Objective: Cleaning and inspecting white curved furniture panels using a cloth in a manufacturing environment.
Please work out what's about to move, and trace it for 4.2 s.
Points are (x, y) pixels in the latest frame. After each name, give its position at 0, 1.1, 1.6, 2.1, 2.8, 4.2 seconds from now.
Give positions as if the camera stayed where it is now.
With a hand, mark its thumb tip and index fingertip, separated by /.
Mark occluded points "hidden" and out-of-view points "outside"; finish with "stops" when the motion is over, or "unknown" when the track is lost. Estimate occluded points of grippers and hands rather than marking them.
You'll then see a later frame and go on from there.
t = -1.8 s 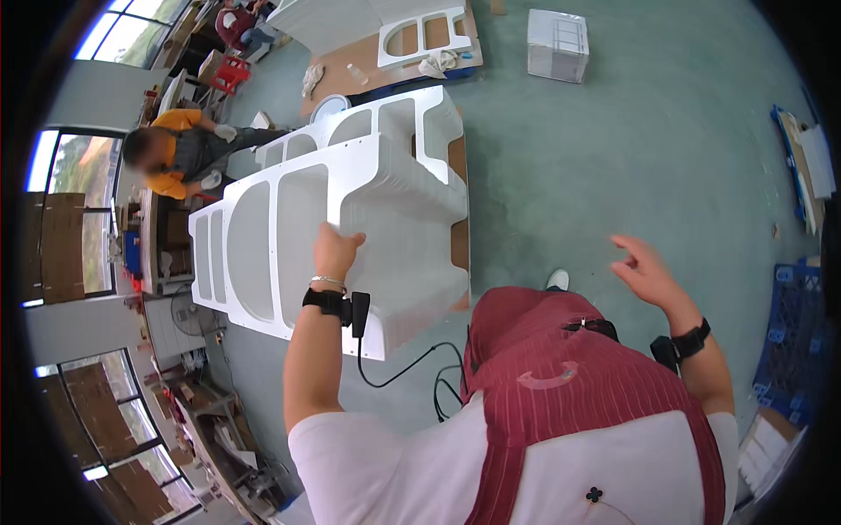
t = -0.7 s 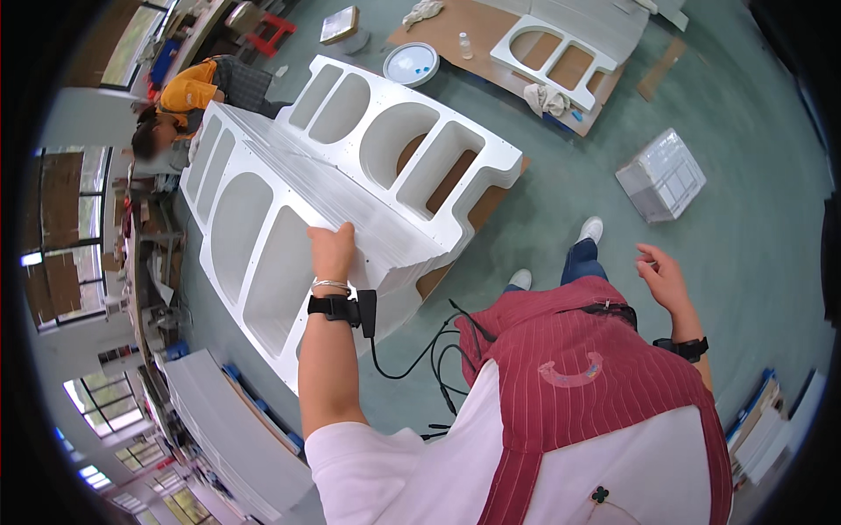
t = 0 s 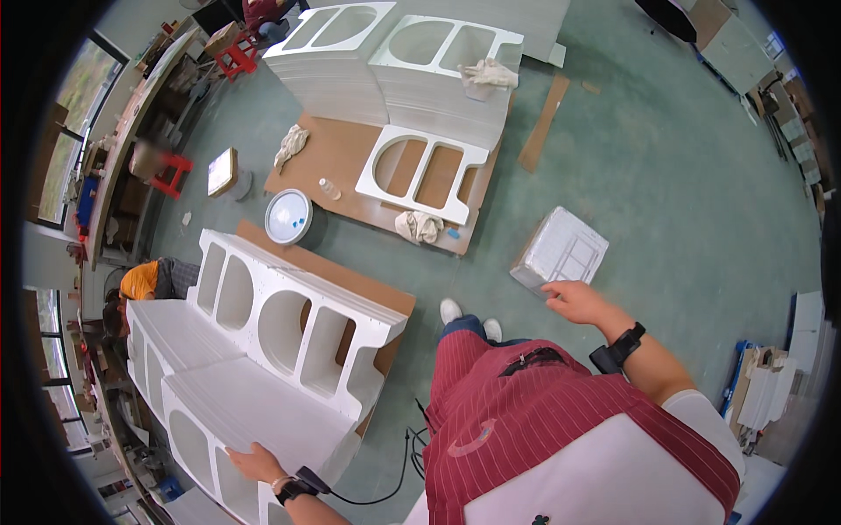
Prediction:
left hand: (254, 447)/(227, 448) (445, 160)/(436, 160) (497, 77)/(491, 79) (450, 75)/(437, 82) (430, 193)/(434, 199) (482, 177)/(486, 180)
right hand: (549, 304)/(544, 291) (514, 91)/(519, 101) (510, 92)/(512, 93) (446, 66)/(436, 67) (419, 201)/(411, 203) (479, 96)/(475, 89)

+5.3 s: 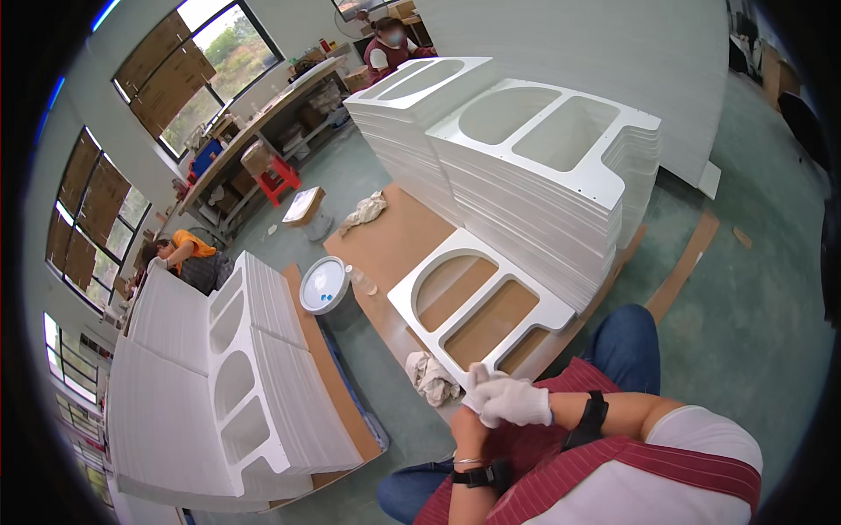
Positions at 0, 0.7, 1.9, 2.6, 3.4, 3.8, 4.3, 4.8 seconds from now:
white panel with arched cutout: (470, 306) (470, 306) (472, 305) (442, 322) (413, 370) (419, 380) (424, 340) (377, 320)
left hand: (485, 398)/(483, 389) (426, 383)/(474, 360) (501, 365)/(496, 362) (462, 403)/(458, 402) (409, 238)/(385, 227) (236, 372)/(244, 373) (379, 438)/(384, 428) (370, 471)/(378, 451)
right hand: (485, 416)/(482, 413) (481, 444)/(487, 439) (522, 367)/(524, 375) (516, 277)/(530, 250) (489, 317)/(499, 311) (499, 298)/(511, 292) (501, 254)/(505, 247) (440, 270)/(438, 238)

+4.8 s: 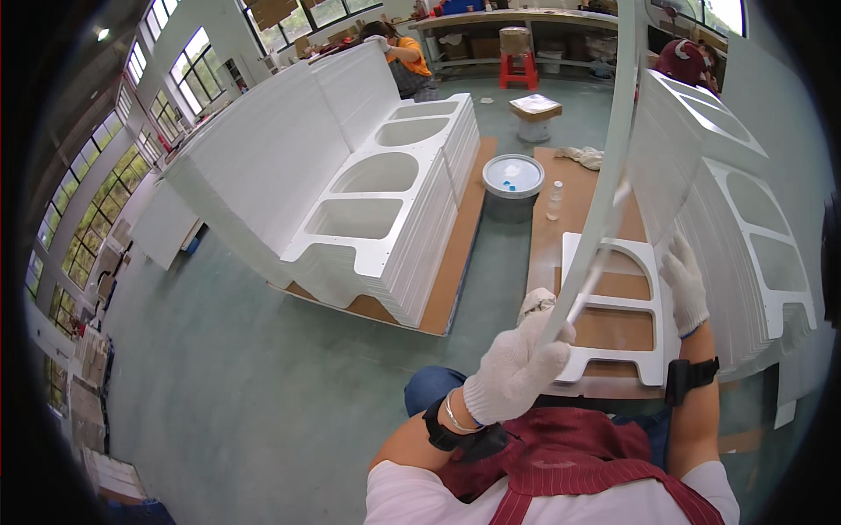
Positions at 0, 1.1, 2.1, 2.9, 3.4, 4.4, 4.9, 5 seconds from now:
white panel with arched cutout: (611, 243) (371, 217) (375, 203) stops
white panel with arched cutout: (615, 302) (615, 302) (613, 307) (614, 309) (611, 297) (597, 370) (557, 284) (571, 283)
left hand: (561, 350)/(566, 338) (425, 249)/(405, 258) (561, 319)/(546, 319) (557, 333)/(554, 337) (575, 290)/(574, 296) (516, 411)/(520, 404) (456, 346)/(472, 338) (464, 336)/(477, 331)
right hand: (670, 257)/(677, 236) (618, 338)/(617, 334) (602, 361)/(601, 362) (601, 363)/(597, 362) (593, 364)/(598, 359) (734, 199)/(726, 201) (675, 356)/(662, 355) (674, 378)/(663, 366)

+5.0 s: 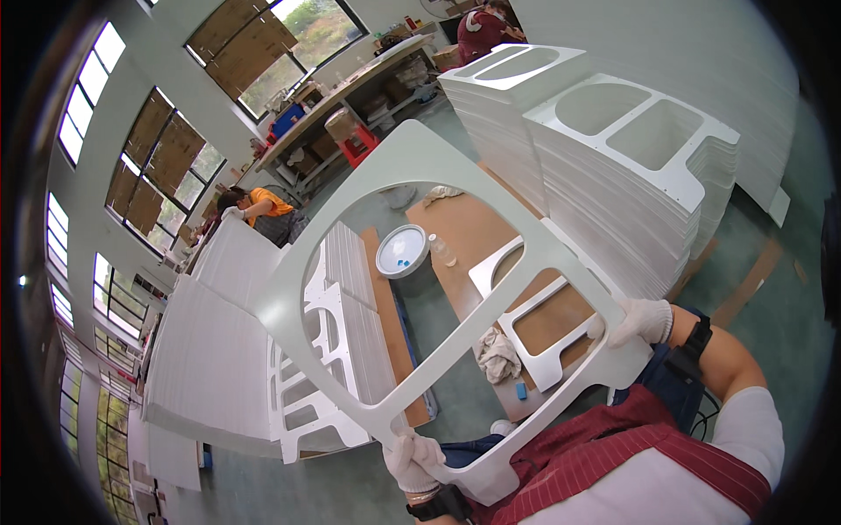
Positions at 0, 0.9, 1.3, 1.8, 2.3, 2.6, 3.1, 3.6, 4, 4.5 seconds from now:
white panel with arched cutout: (463, 336) (404, 273) (398, 302) (448, 324) (448, 276) (426, 240) (392, 281) (329, 345) (305, 372) (309, 367)
left hand: (399, 439)/(407, 429) (428, 367)/(448, 350) (369, 443)/(392, 434) (392, 431)/(416, 423) (392, 403)/(418, 386) (372, 435)/(404, 395) (388, 420)/(395, 393) (387, 409)/(374, 402) (319, 413)/(316, 407) (319, 416)/(330, 415)
right hand: (607, 341)/(593, 336) (511, 389)/(504, 376) (540, 317)/(533, 279) (557, 268)/(559, 263) (560, 255)/(569, 255) (549, 258)/(555, 259) (496, 307)/(505, 310) (417, 370)/(430, 365) (477, 367)/(484, 367) (530, 357)/(534, 360)

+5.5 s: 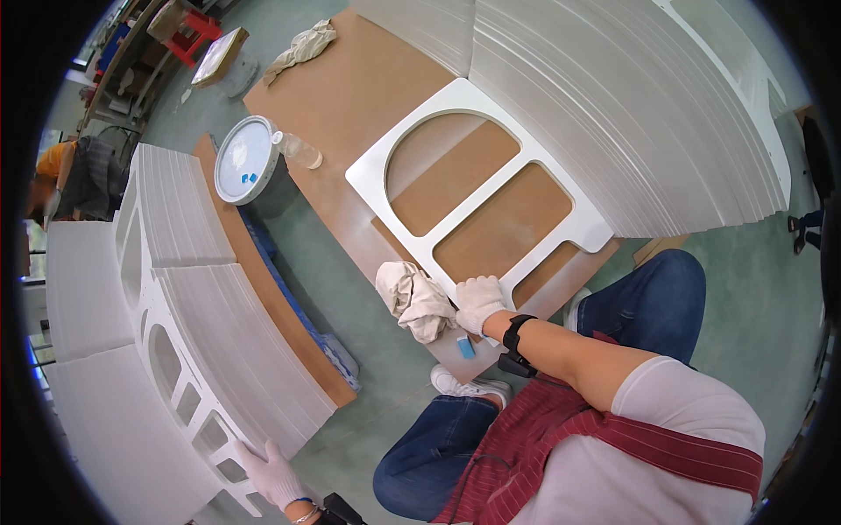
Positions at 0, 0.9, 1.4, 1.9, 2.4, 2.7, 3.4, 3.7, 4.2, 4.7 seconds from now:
white panel with arched cutout: (181, 383) (199, 412) stops
white panel with arched cutout: (477, 198) (491, 288) (564, 452) (592, 461) (677, 320) (659, 412) outside (512, 501) (487, 451) (454, 398)
left hand: (268, 445)/(241, 440) (431, 406)/(407, 366) outside/(510, 518) outside outside outside outside outside (301, 508)/(303, 510) (277, 460)/(278, 454)
right hand: (465, 309)/(468, 296) (492, 447)/(487, 410) unknown

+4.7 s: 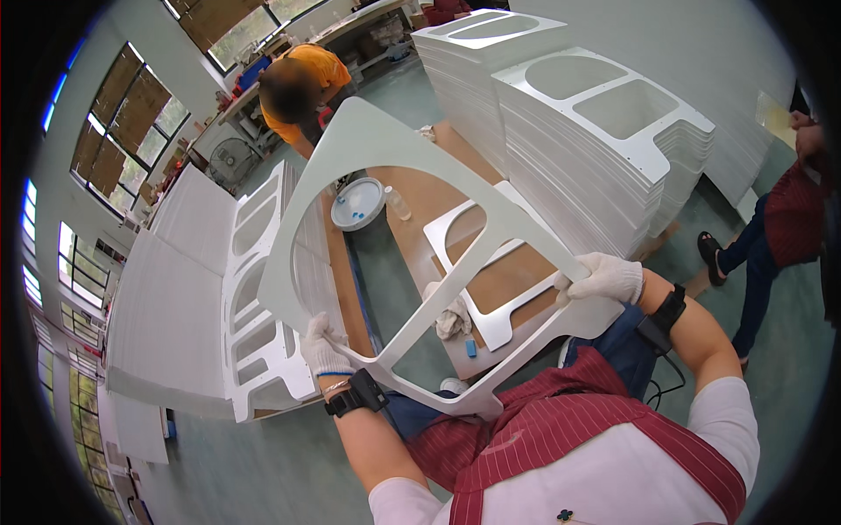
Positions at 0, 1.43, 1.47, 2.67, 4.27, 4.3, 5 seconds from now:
white panel with arched cutout: (440, 299) (396, 206) (396, 205) (224, 291) (259, 312) (262, 309) (264, 306)
left hand: (321, 315)/(322, 316) (382, 359)/(356, 338) (382, 358)/(356, 338) (254, 369)/(282, 366) (294, 350)/(279, 351) (299, 348)/(283, 349) (300, 347)/(282, 341)
right hand: (573, 295)/(560, 286) (537, 235)/(526, 236) (536, 235)/(523, 234) (384, 314)/(382, 294) (491, 312)/(497, 309) (493, 314)/(499, 311) (477, 326)/(485, 320)

